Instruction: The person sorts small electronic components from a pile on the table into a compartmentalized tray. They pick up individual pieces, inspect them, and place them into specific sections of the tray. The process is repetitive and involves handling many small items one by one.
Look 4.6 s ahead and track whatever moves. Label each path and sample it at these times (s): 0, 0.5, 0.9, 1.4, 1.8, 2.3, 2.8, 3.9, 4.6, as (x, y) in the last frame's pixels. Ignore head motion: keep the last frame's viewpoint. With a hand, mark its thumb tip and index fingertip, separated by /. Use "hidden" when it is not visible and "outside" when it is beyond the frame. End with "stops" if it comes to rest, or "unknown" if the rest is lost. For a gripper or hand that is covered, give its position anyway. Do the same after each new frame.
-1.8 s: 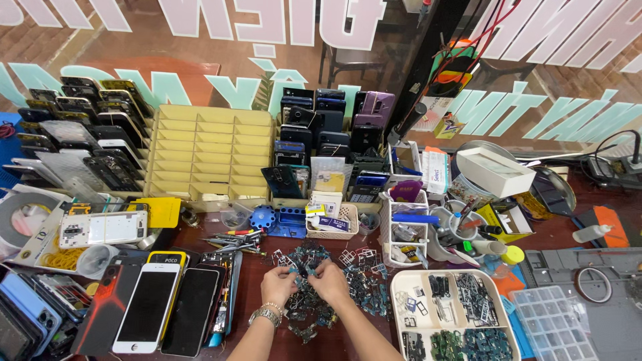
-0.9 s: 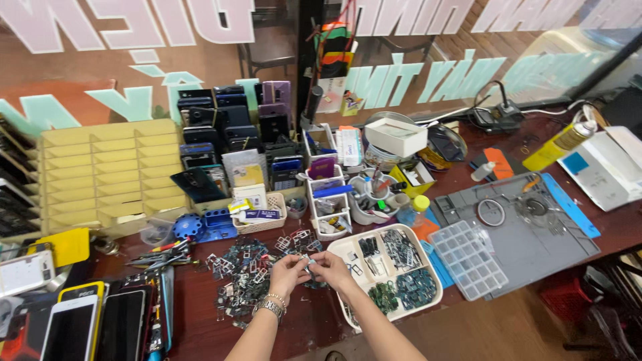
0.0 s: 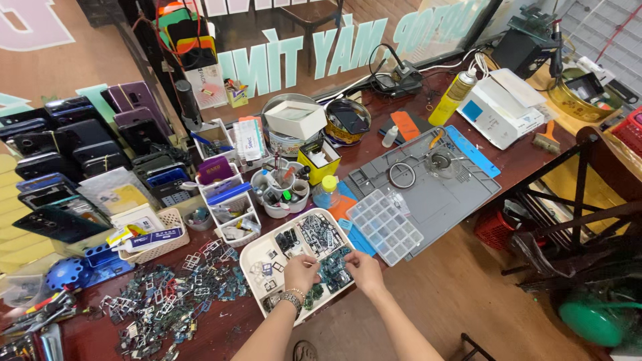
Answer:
red SIM tray: hidden hidden hidden hidden hidden (188, 287) (183, 288) (189, 292) (208, 283)
left hand: (318, 265)/(316, 264) (331, 271)/(329, 267) (328, 264)/(327, 260) (283, 258)/(285, 255) (239, 275)/(242, 272) (183, 293)/(182, 291) (174, 293)/(172, 290) (184, 297)/(181, 298) (206, 290)/(206, 288)
right hand: (347, 265)/(347, 260) (350, 263)/(353, 254) (342, 253)/(348, 251) (288, 257)/(292, 256) (245, 272)/(250, 270) (214, 282)/(217, 278) (201, 280)/(198, 272) (193, 288)/(196, 282) (210, 279)/(210, 272)

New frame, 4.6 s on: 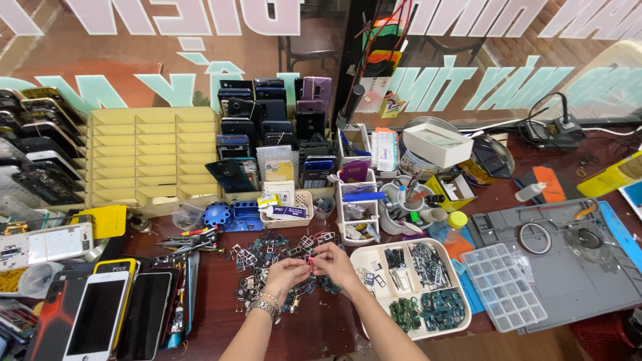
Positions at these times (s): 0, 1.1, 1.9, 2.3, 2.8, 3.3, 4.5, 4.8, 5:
red SIM tray: (310, 261) (345, 263) (424, 271) hidden hidden hidden hidden hidden hidden
left hand: (306, 267)/(305, 264) (344, 264)/(343, 261) (415, 271)/(413, 271) (415, 270)/(414, 267) (373, 259)/(373, 257) (306, 263)/(306, 260) (306, 269)/(307, 270) (301, 271)/(301, 271) (298, 266)/(297, 264)
right hand: (314, 258)/(314, 252) (350, 265)/(347, 262) (431, 276)/(433, 267) (437, 270)/(439, 261) (379, 260)/(378, 255) (338, 272)/(339, 272) (322, 264)/(321, 258) (319, 273)/(324, 264) (315, 268)/(320, 264)

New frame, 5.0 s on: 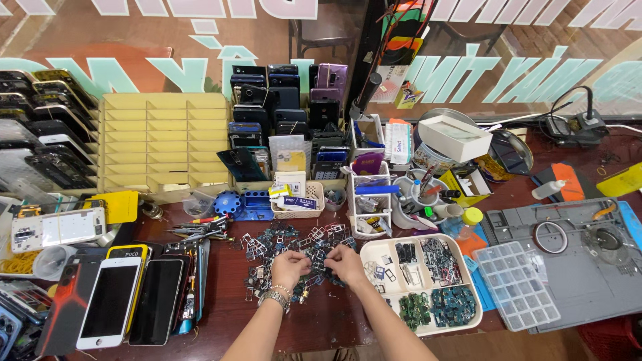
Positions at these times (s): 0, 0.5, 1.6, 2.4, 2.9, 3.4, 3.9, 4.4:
dark blue SIM tray: (318, 262) (343, 254) (435, 257) hidden hidden hidden hidden hidden
left hand: (307, 260)/(306, 258) (340, 253)/(339, 251) (426, 266)/(425, 251) (357, 251)/(361, 249) (297, 262)/(292, 261) (293, 269)/(288, 268) (306, 250)/(304, 247) (310, 242)/(310, 241)
right hand: (325, 262)/(330, 259) (346, 254)/(348, 253) (444, 258)/(446, 251) (372, 254)/(375, 254) (332, 258)/(334, 256) (320, 261)/(322, 259) (323, 252)/(323, 254) (328, 250)/(328, 252)

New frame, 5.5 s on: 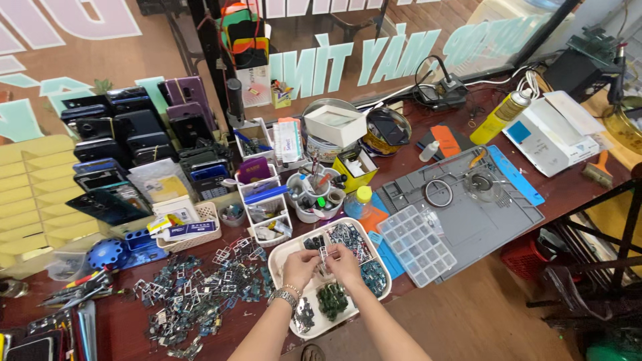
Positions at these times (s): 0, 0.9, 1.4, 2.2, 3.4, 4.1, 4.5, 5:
dark teal SIM tray: hidden hidden hidden (256, 293) (340, 271) hidden hidden hidden
left hand: (319, 258)/(320, 255) (303, 253)/(309, 250) (235, 284)/(234, 281) (244, 287)/(244, 288) (327, 271)/(329, 270) (345, 273)/(348, 271) (314, 263)/(318, 261) (268, 271)/(272, 269)
right hand: (328, 259)/(328, 253) (312, 249)/(312, 246) (268, 279)/(266, 276) (259, 294)/(264, 298) (347, 272)/(349, 265) (370, 270)/(370, 262) (319, 264)/(319, 259) (273, 270)/(276, 266)

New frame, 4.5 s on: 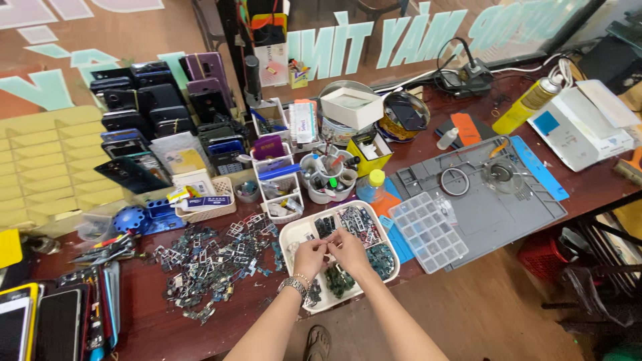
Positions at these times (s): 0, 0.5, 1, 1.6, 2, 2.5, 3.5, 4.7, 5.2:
gray metallic SIM tray: hidden hidden hidden hidden hidden hidden (218, 253) (273, 231) hidden
left hand: (324, 245)/(329, 243) (280, 249)/(283, 247) (204, 268)/(203, 262) (201, 271)/(200, 268) (195, 260)/(196, 258) (179, 267)/(179, 269) (211, 253)/(215, 252) (264, 250)/(268, 246) (191, 273)/(190, 271)
right hand: (330, 245)/(330, 241) (285, 248)/(288, 245) (242, 260)/(244, 255) (224, 266)/(227, 260) (216, 279)/(221, 266) (208, 264)/(206, 258) (221, 252)/(221, 252) (273, 240)/(272, 237) (224, 267)/(224, 261)

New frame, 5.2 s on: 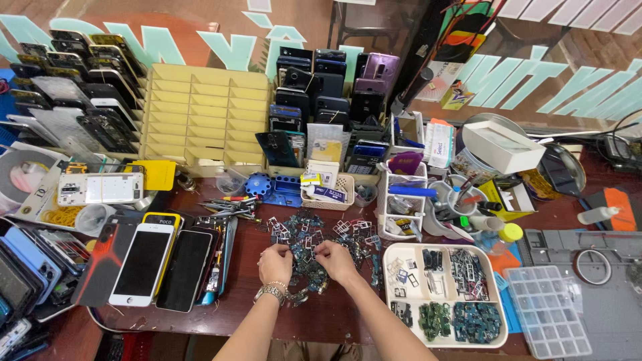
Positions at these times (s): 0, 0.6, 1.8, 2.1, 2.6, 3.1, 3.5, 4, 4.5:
blue-gray SIM tray: hidden hidden (334, 239) (369, 251) (442, 295) hidden hidden hidden hidden
left hand: (289, 251)/(287, 248) (292, 244)/(290, 244) (332, 239)/(332, 239) (368, 251)/(369, 251) (437, 298)/(434, 293) (451, 304)/(451, 296) (449, 303)/(446, 298) (433, 281)/(431, 279) (380, 264)/(381, 263)
right hand: (317, 257)/(317, 251) (304, 250)/(311, 248) (340, 242)/(344, 235) (376, 255)/(375, 253) (456, 300)/(456, 294) (486, 312)/(492, 307) (480, 311)/(487, 304) (446, 287)/(448, 285) (391, 272)/(394, 271)

